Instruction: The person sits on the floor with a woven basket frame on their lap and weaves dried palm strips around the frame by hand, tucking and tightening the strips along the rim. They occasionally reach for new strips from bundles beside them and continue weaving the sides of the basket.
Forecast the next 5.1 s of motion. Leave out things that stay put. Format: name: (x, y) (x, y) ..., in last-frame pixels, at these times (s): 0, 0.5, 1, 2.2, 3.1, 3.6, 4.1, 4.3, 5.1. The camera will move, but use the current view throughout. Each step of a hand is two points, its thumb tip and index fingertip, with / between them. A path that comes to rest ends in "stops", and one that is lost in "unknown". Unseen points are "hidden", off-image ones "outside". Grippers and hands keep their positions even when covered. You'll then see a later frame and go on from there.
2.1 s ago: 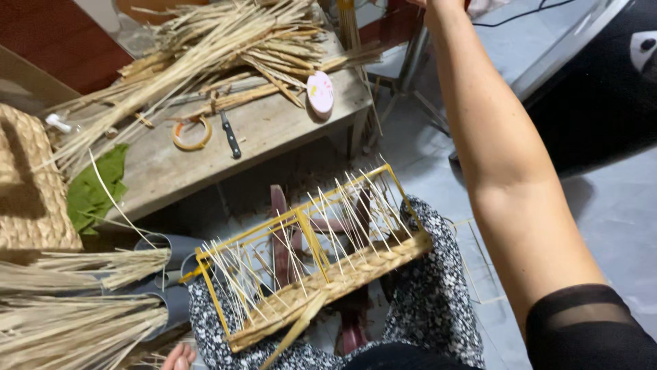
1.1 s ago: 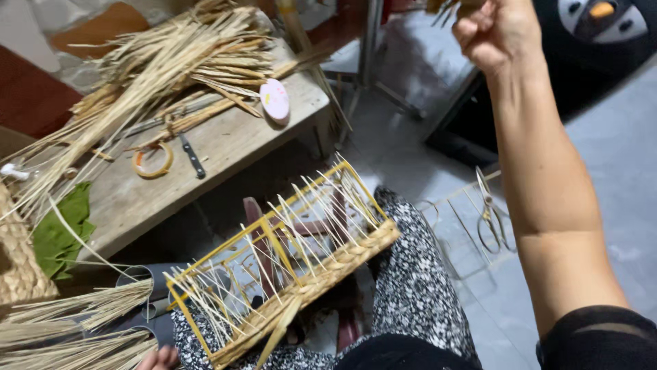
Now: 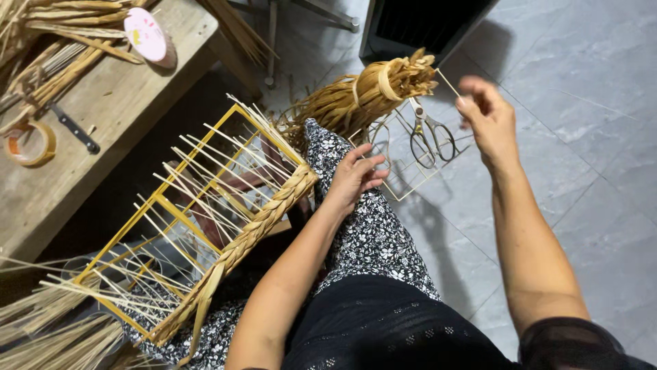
tied bundle of dried palm strips: (359, 97) (345, 126) (382, 107) (373, 153) (377, 130) (399, 122) (396, 136) (396, 136) (389, 132)
metal scissors: (427, 132) (427, 132) hidden (222, 54) (191, 72) stops
left hand: (374, 155)/(370, 142) (322, 119)/(360, 118) (397, 172)/(399, 146) (395, 178)/(397, 162) (401, 179)/(402, 156) (414, 199)/(418, 171) (414, 182)/(413, 165) (415, 185)/(414, 166) (415, 180)/(410, 163)
right hand: (455, 101)/(460, 83) (375, 166)/(383, 130) (411, 118)/(419, 99) (175, 45)/(175, 44) (286, 32)/(278, 21) (439, 148)/(448, 120) (434, 143)/(435, 140) (441, 140)/(442, 140) (409, 138)/(413, 139)

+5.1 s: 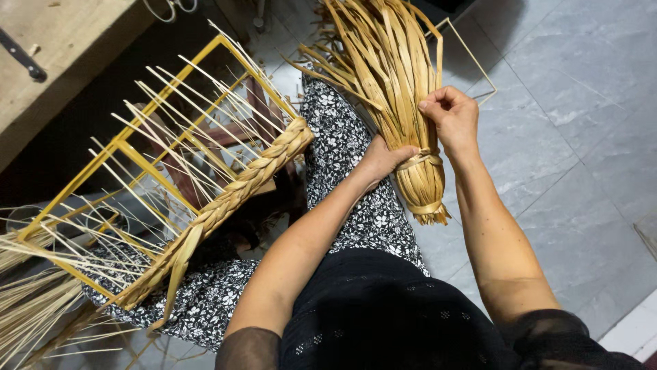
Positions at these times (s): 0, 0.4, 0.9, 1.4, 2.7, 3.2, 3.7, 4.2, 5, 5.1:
yellow wire basket frame with woven rim: (172, 175) (172, 175) (172, 175) (172, 175) (187, 181) stops
tied bundle of dried palm strips: (395, 92) (403, 96) (421, 109) (396, 102) (379, 99) stops
single dried palm strip: hidden (422, 107) (409, 93) (393, 76) outside (111, 365) (107, 366) (101, 369) (113, 356) (111, 361)
left hand: (420, 147)/(415, 129) (419, 152)/(411, 132) (429, 171)/(415, 147) (408, 163)/(376, 129) unknown
right hand: (420, 100)/(424, 101) (415, 121)/(420, 117) unknown

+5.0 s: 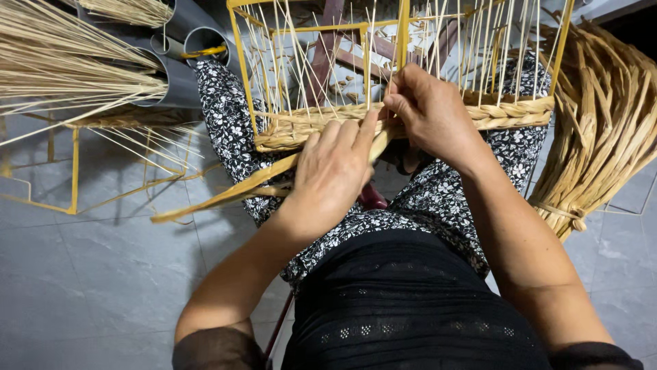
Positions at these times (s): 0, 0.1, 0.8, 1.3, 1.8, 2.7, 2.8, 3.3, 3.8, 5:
single dried palm strip: (251, 185) (246, 188) (314, 135) (293, 90) (277, 16) (334, 131) (337, 136) (266, 174) (252, 157) (282, 94)
left hand: (370, 166)/(372, 109) (359, 155)/(371, 116) (295, 142)/(294, 125) (363, 152)/(354, 130) (369, 105)/(373, 113) (342, 142)/(330, 122) (340, 145)/(326, 135) (360, 164)/(353, 137) (352, 141)/(341, 127) (345, 110)/(350, 106)
right hand: (386, 95)/(392, 98) (386, 97)/(392, 99) (369, 130)/(369, 121) (373, 123)/(381, 113) (385, 119)/(384, 111) (368, 121)/(370, 116) (370, 117)/(374, 115) (368, 113)/(374, 112) (360, 141)/(352, 113) (365, 119)/(367, 105)

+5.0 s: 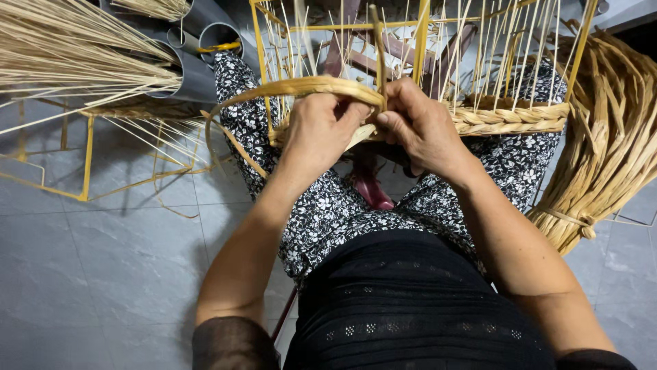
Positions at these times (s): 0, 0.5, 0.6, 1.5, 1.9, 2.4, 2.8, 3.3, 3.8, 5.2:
single dried palm strip: (298, 87) (293, 144) (293, 153) (331, 130) (333, 137) (347, 134) (249, 173) (318, 172) (343, 145) (261, 97)
left hand: (359, 105)/(364, 102) (330, 147)/(361, 144) (335, 158)/(363, 145) (340, 135)/(325, 114) (325, 138)/(317, 119) (351, 135)/(338, 133) (350, 134)/(337, 130) (304, 102)/(304, 100) (352, 155)/(343, 129) (339, 134)/(331, 131)
right hand: (379, 116)/(381, 101) (367, 112)/(365, 105) (367, 112)/(364, 103) (358, 126)/(359, 113) (362, 118)/(368, 115) (367, 119)/(373, 116) (369, 127)/(376, 125) (376, 142)/(384, 142) (369, 124)/(372, 119) (349, 122)/(357, 113)

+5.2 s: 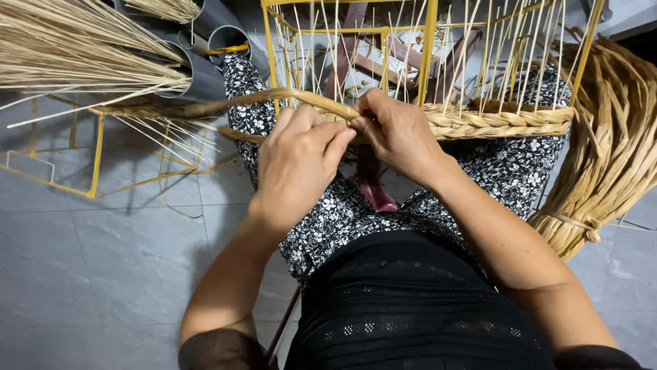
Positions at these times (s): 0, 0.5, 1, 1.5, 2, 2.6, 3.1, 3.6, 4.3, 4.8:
single dried palm strip: (272, 96) (271, 103) (218, 151) (317, 133) (253, 167) (221, 159) (282, 87) (281, 80) (302, 179) (303, 133)
left hand: (348, 132)/(340, 129) (331, 86)/(333, 96) (322, 122)/(292, 77) (300, 136)/(289, 133) (335, 141)/(333, 131) (321, 133)/(315, 124) (329, 120)/(328, 119) (300, 88)/(317, 92) (326, 163)/(350, 145) (318, 127)/(303, 111)
right hand: (357, 122)/(365, 113) (363, 112)/(361, 109) (353, 119)/(347, 120) (348, 121)/(353, 119) (349, 113)/(355, 112) (336, 135)/(331, 118) (337, 120)/(343, 110) (344, 112)/(343, 109) (336, 113)/(335, 111) (333, 124)/(329, 116)

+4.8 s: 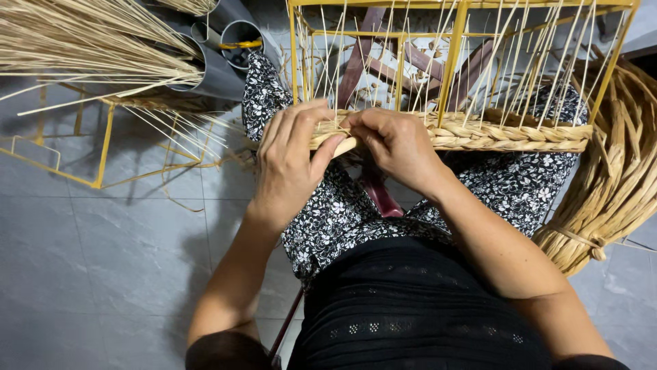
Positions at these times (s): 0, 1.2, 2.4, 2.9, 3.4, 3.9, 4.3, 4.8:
yellow wire basket frame with woven rim: (448, 77) (446, 84) (442, 82) (443, 85) (442, 85) (440, 85) (442, 83) (436, 86)
single dried palm strip: (323, 139) (199, 141) (317, 153) (314, 155) (219, 133) (279, 82) (286, 56) (199, 78)
left hand: (340, 135)/(327, 118) (312, 138)/(309, 123) (312, 127)/(290, 92) (315, 169)/(308, 137) (312, 140)/(300, 131) (306, 114)/(306, 116) (305, 85)/(312, 98) (242, 114)/(262, 102)
right hand: (353, 130)/(349, 122) (334, 144)/(333, 125) (338, 124)/(335, 123) (334, 120)/(339, 117) (316, 146)/(313, 120) (321, 125)/(327, 116) (327, 119)/(329, 112) (313, 118)/(313, 116)

